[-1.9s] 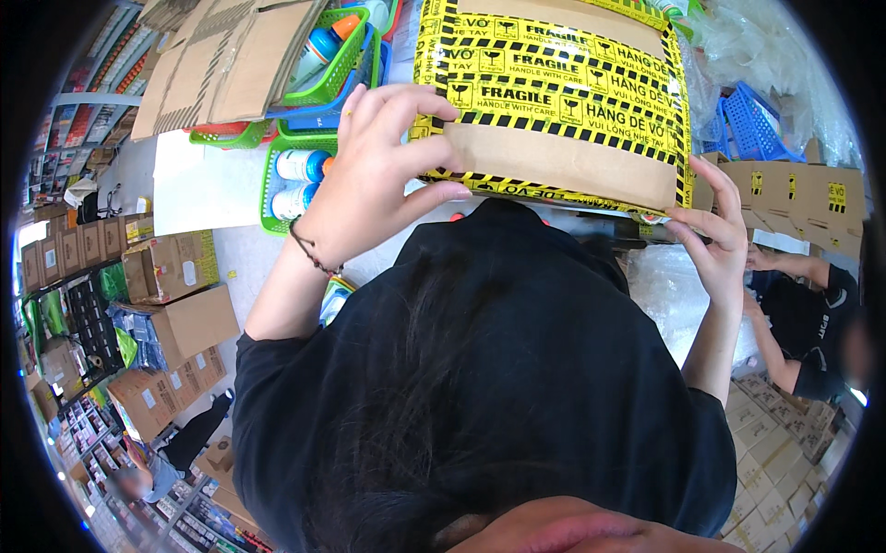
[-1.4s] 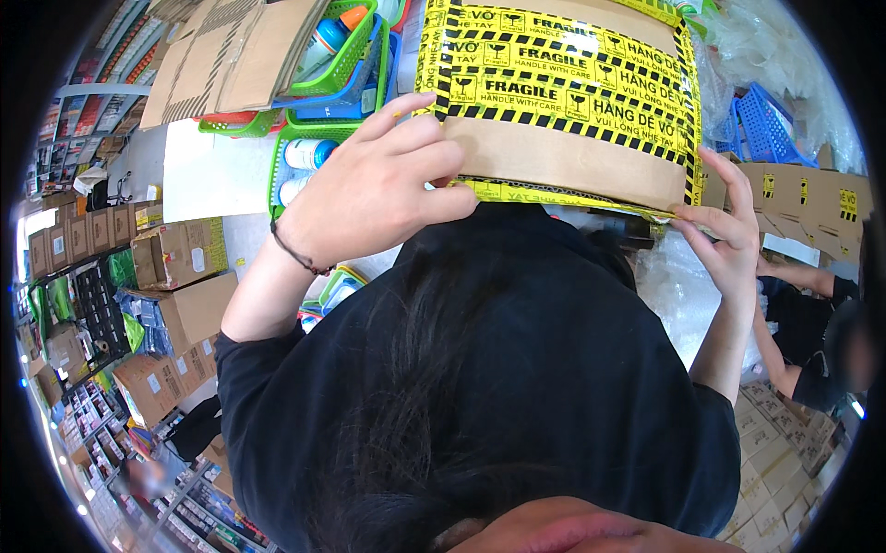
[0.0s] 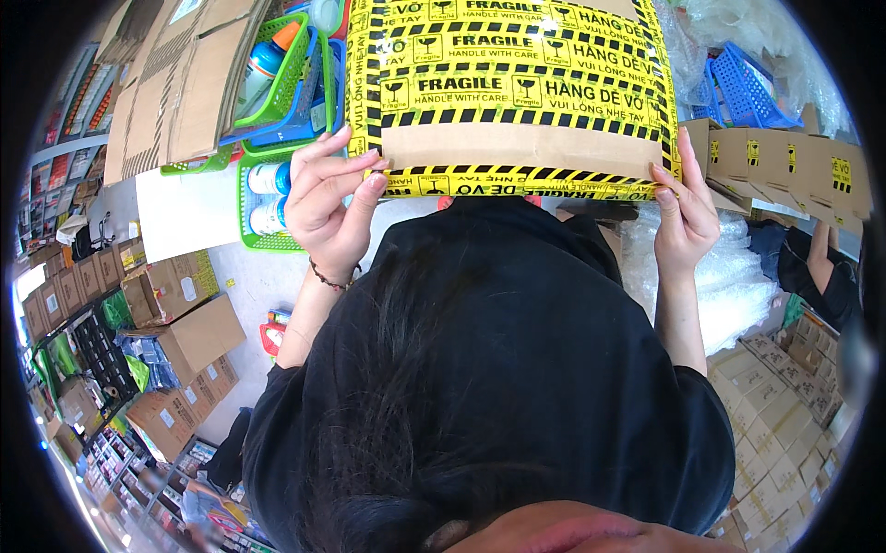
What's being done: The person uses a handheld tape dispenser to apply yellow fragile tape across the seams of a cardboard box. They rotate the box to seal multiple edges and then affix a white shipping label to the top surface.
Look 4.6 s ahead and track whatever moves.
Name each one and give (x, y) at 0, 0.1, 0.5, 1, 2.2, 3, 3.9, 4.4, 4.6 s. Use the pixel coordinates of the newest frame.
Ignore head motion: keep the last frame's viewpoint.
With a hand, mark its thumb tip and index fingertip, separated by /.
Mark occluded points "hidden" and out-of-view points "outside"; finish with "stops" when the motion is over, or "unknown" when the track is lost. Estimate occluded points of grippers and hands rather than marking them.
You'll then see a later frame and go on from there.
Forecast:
cardboard box with yellow fragile tape: (509, 86) (509, 84) (509, 91) (509, 83) (519, 78) (512, 85) (513, 88) (536, 87) (539, 90)
left hand: (381, 177)/(376, 172) (383, 172)/(377, 170) (383, 180)/(374, 180) (500, 248)/(565, 212) (361, 54)/outside outside/(404, 4) (428, 29)/outside (397, 48)/(391, 27) (392, 38)/(389, 20)
right hand: (655, 183)/(653, 164) (656, 181)/(655, 161) (619, 199)/(654, 171) (636, 170)/(668, 157) (680, 120)/(709, 55) (626, 1)/(600, 18) (610, 51)/(629, 1) (657, 116)/(686, 73) (650, 112)/(681, 69)

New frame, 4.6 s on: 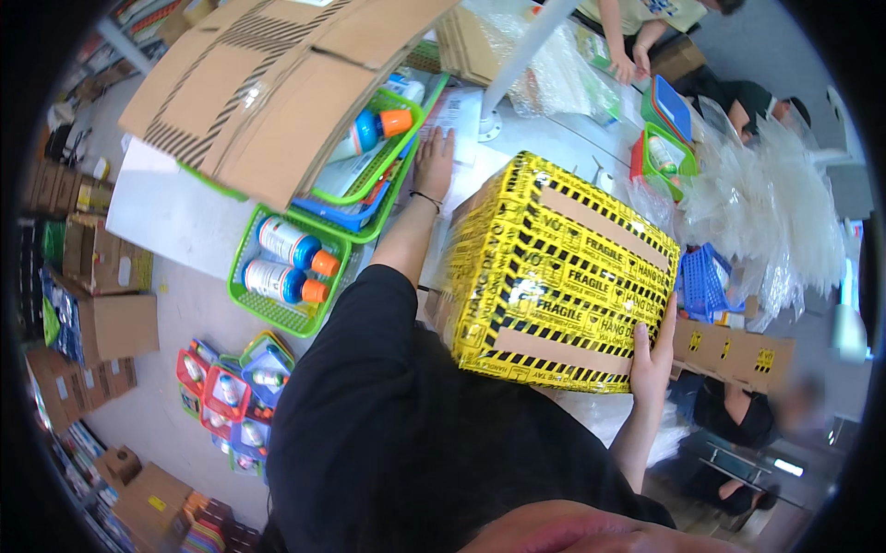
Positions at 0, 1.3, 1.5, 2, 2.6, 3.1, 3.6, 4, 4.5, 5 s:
cardboard box with yellow fragile tape: (565, 276) (584, 302) stops
white shipping label: (455, 124) (615, 307) (655, 319) (667, 351) (650, 236) (576, 280) (612, 310) stops
orange dispenser with clear tape: hidden (647, 275) (647, 275) (647, 275) (647, 275) (599, 237) (680, 279) (640, 376) (693, 377) (661, 352)
left hand: (446, 153)/(452, 134) (592, 329)/(615, 290) (642, 324)/(656, 303) (673, 335)/(695, 326) (723, 354)/(733, 347) (563, 400)/(593, 337) (624, 414)/(642, 325) (630, 364)/(635, 371) (342, 289)/(340, 288) (393, 285)/(348, 229)
right hand: (641, 321)/(673, 291) (606, 328)/(622, 285) (655, 346)/(652, 310) (706, 343)/(682, 327) (683, 255)/(674, 248) (598, 246)/(602, 253) (685, 289)/(692, 260) (663, 408)/(676, 398) (702, 400)/(700, 376) (678, 371)/(670, 342)

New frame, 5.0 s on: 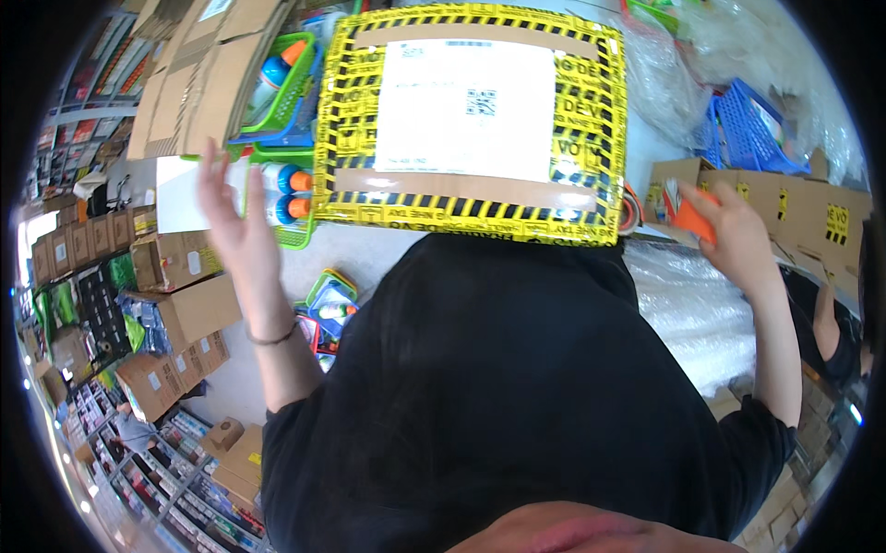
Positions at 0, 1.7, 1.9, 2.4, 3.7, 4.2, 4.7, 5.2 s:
orange dispenser with clear tape: (689, 210) (681, 123) (729, 162) hidden (634, 172) (605, 153) (586, 156) (725, 122)
left hand: (255, 167)/(223, 144) (329, 72)/(380, 68) (234, 68)/(243, 59) (540, 56)/outside (404, 144)/(337, 91) (404, 140)/(334, 89) (537, 231)/(526, 115) (532, 246)/(503, 108)
right hand: (714, 233)/(688, 187) (708, 171)/(678, 120) (757, 196)/(737, 153) unknown

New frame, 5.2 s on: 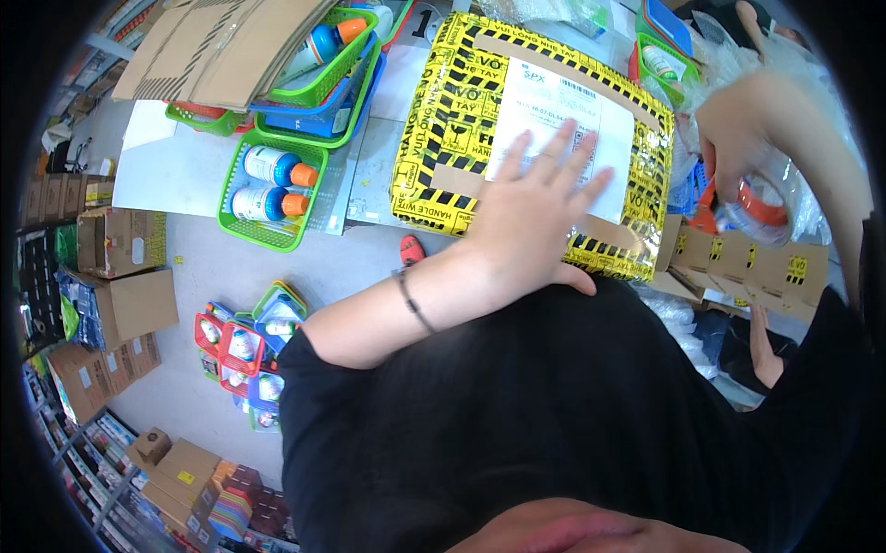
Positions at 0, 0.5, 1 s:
orange dispenser with clear tape: (745, 200) (764, 181) (710, 197)
left hand: (589, 276)/(597, 154) (638, 267)/(587, 58) (657, 233)/(710, 212)
right hand: (754, 208)/(730, 177) (787, 200)/(793, 158) (730, 228)/(732, 166)

